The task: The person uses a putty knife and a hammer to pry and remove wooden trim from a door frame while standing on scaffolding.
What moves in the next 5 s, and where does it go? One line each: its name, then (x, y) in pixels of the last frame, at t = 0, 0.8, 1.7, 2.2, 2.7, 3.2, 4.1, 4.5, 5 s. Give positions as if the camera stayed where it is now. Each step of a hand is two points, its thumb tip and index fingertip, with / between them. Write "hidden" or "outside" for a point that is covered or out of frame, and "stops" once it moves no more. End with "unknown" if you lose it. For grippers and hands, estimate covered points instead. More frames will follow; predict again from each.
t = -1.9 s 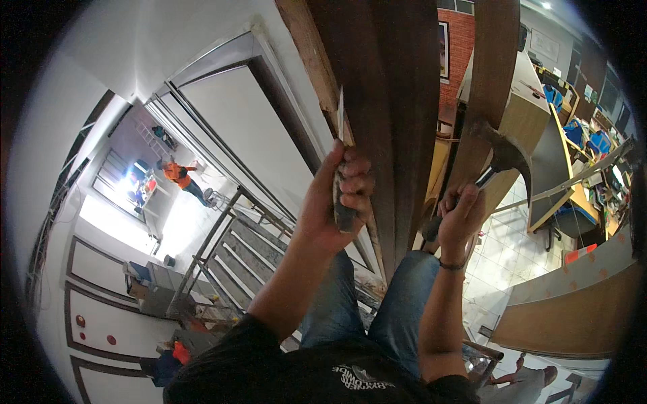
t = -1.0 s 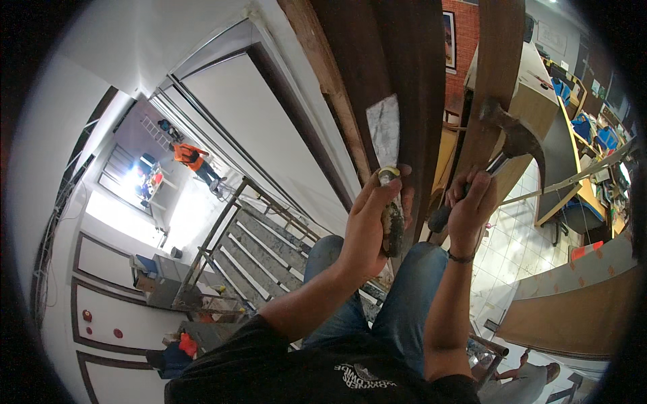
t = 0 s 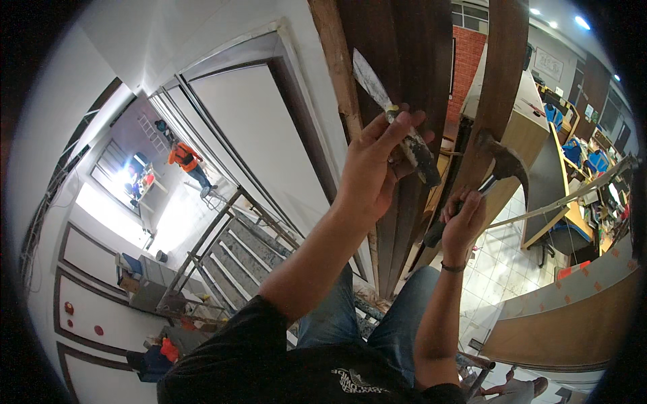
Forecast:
putty knife: (394, 114) (407, 96) (409, 80) (411, 77) (409, 81) (408, 78) (390, 94) (353, 119) (359, 124)
claw hammer: (485, 186) (486, 184) (492, 196) (517, 232) (484, 178) (487, 215) (485, 180) (486, 184) (480, 184)
left hand: (401, 114)/(409, 111) (409, 90)/(424, 99) (416, 68)/(425, 74) (411, 67)/(425, 74) (407, 68)/(423, 76) (402, 66)/(414, 72) (375, 66)/(383, 83) (351, 82)/(353, 96) (350, 91)/(365, 109)
right hand: (476, 191)/(461, 200) (481, 190)/(463, 201) (492, 207)/(466, 212) (523, 232)/(495, 230) (494, 195)/(472, 205) (476, 208)/(450, 215) (475, 182)/(459, 190) (476, 184)/(459, 195) (471, 186)/(456, 193)

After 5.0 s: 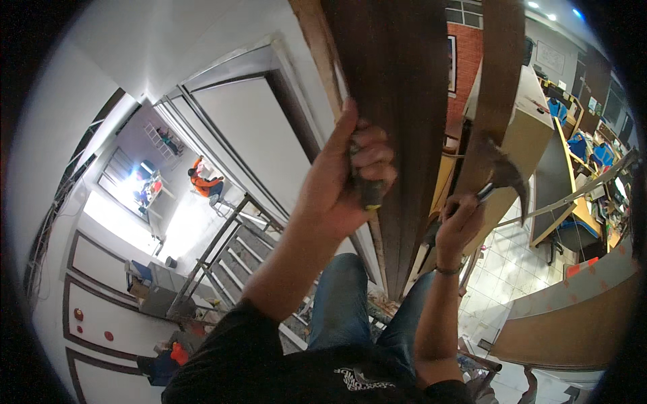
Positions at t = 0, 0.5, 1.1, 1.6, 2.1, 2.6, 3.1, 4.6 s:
putty knife: (356, 141) (404, 167) (403, 143) (404, 142) (407, 127) (409, 125) (411, 125) (401, 135)
claw hammer: (482, 193) (486, 191) (493, 201) (493, 229) (490, 225) (501, 221) (494, 218) (485, 248)
left hand: (346, 108)/(361, 127) (420, 155)/(425, 167) (403, 126)/(416, 140) (407, 121)/(416, 135) (398, 105)/(410, 112) (400, 104)/(414, 109) (398, 101)/(414, 111) (402, 119)/(417, 130)
right hand: (473, 195)/(458, 202) (478, 196)/(461, 203) (485, 203)/(469, 210) (495, 231)/(473, 232) (477, 223)/(457, 226) (487, 222)/(464, 226) (493, 230)/(472, 235) (480, 257)/(465, 259)

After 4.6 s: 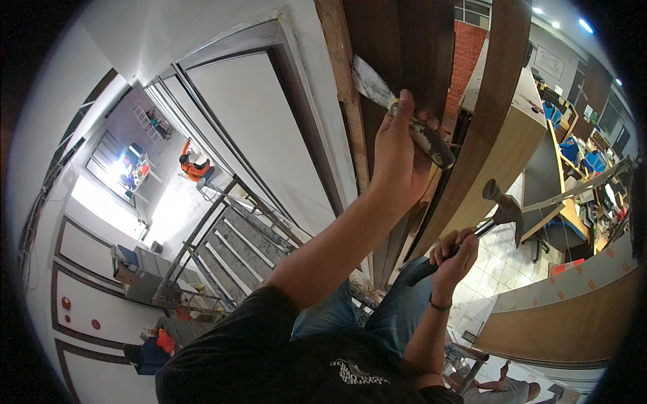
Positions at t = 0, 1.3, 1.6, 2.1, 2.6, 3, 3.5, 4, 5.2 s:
putty knife: (401, 111) (405, 96) (396, 98) (370, 118) (293, 126) (323, 82) (323, 72) (320, 78) (264, 55)
claw hammer: (478, 231) (479, 209) (479, 182) (478, 173) (483, 184) (476, 180) (470, 176) stops
strip of wooden trim: (343, 69) (343, 69) (343, 69) (343, 69) (343, 69) (343, 69) (351, 79) (341, 77) (301, 37)
left hand: (403, 96)/(417, 108) (401, 77)/(411, 85) (387, 76)/(395, 89) (359, 92)/(358, 105) (326, 118)/(317, 118) (351, 88)/(324, 81) (346, 93)/(325, 84) (336, 96)/(321, 98) (289, 73)/(254, 65)
right hand: (473, 239)/(457, 241) (469, 206)/(447, 210) (474, 188)/(454, 199) (467, 176)/(457, 181) (474, 182)/(456, 192) (466, 178)/(451, 186) (459, 174)/(455, 171) (458, 178)/(447, 187) (462, 178)/(451, 186)

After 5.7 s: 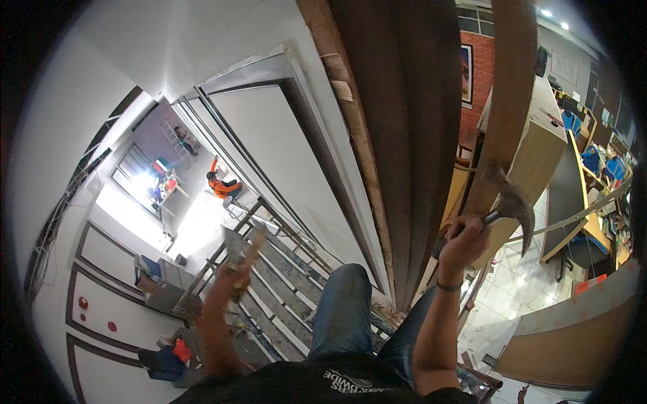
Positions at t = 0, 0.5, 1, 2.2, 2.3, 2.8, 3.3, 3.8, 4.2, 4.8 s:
putty knife: (239, 265) (307, 311) (303, 311) (414, 127) (412, 123) (420, 118) (410, 120) (410, 121) (386, 136) (317, 130)
claw hammer: (487, 220) (503, 218) (506, 218) (496, 255) (497, 254) (501, 255) (497, 257) (492, 260) (489, 261) (466, 282)
strip of wooden trim: (252, 252) (310, 313) (317, 306) hidden hidden hidden hidden hidden hidden hidden
left hand: (245, 270)/(242, 272) (315, 309)/(315, 313) (311, 315)/(303, 311) (425, 127)/(437, 128) (422, 120)/(435, 122) (429, 115)/(443, 117) (414, 110)/(426, 112) (414, 113)/(431, 115) (382, 117)/(392, 121) (343, 107)/(323, 103)
right hand: (477, 216)/(460, 224) (500, 217)/(483, 223) (505, 210)/(491, 218) (496, 258)/(477, 261) (497, 257)/(478, 260) (503, 257)/(481, 258) (498, 258)/(477, 262) (493, 260)/(475, 266) (490, 263)/(473, 268) (464, 283)/(450, 289)

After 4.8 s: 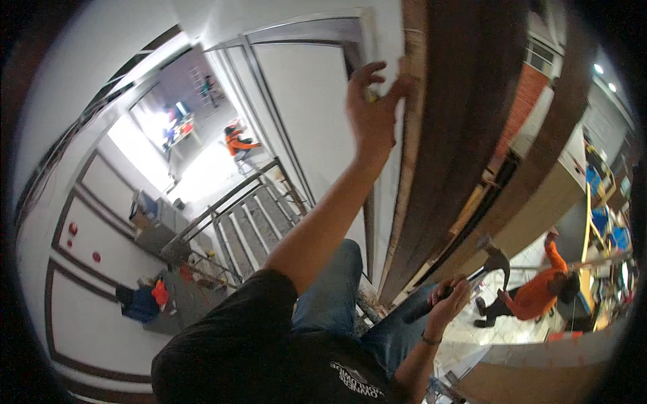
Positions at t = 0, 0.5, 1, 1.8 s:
putty knife: (371, 93) (359, 84) (283, 267) (320, 229)
claw hammer: (467, 282) (416, 285) (413, 282) (419, 295)
small pale wood piece: (404, 69) (381, 76) (291, 269) hidden
left hand: (403, 79)/(382, 70) (380, 82)/(371, 87) (294, 268)/(292, 268) (314, 226)/(319, 220)
right hand: (465, 282)/(450, 285) (409, 283)/(400, 294) (409, 285)/(401, 293) (412, 289)/(409, 295)

